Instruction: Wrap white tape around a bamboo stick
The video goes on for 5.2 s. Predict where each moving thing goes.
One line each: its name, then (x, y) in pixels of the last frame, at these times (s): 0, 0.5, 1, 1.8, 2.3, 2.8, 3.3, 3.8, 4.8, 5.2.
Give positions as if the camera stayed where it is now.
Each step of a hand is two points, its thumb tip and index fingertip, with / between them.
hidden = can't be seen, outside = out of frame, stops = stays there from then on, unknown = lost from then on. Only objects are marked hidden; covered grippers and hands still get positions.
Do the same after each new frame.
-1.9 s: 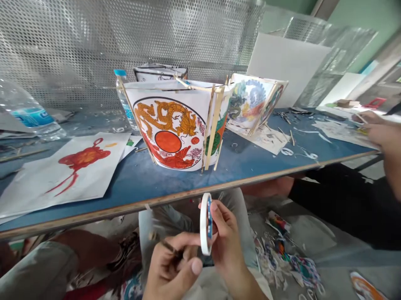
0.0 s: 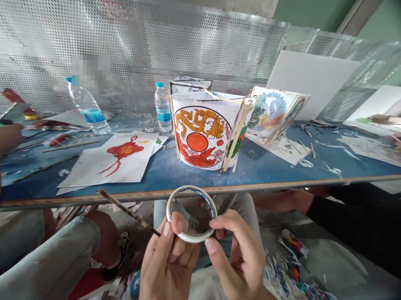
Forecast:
white tape roll: (192, 213) (189, 219) (188, 216) (185, 217) (143, 216) (138, 233) (152, 226) (159, 233) (163, 231) (142, 224)
thin bamboo stick: (135, 217) (130, 223) (126, 226) (112, 245) (102, 259) (99, 279) (141, 270) (163, 266) (190, 272) (120, 274)
left hand: (174, 225)/(175, 232) (170, 229)/(172, 243) (174, 230)/(181, 237) unknown
right hand: (210, 242)/(210, 231) (220, 226)/(218, 240) (210, 238)/(205, 224) (203, 244)/(196, 235) (150, 228)/(141, 240) (129, 232)/(138, 250) (152, 223)/(151, 228) (180, 213)/(176, 195) (184, 236)/(179, 240) (223, 232)/(217, 238)

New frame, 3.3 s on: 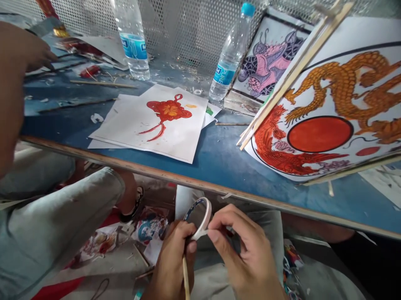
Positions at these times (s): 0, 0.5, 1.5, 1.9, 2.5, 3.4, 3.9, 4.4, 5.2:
white tape roll: (197, 219) (199, 226) (214, 235) (193, 221) (208, 140) (217, 145) stops
thin bamboo stick: (186, 277) (216, 286) outside outside (235, 122) (315, 211) (301, 228) (296, 215) (329, 234)
strip of white tape: hidden hidden hidden outside hidden outside (368, 282) outside (330, 250)
left hand: (191, 239)/(198, 232) (200, 248)/(209, 250) (220, 268)/(237, 258) (201, 254)/(203, 246) (235, 120)/(226, 111) (362, 265)/(318, 258) (362, 291)/(305, 269) (334, 238)/(320, 233) (362, 250)/(337, 270)
right hand: (213, 229)/(212, 238) (244, 223)/(256, 203) (265, 273)/(252, 270) outside unknown

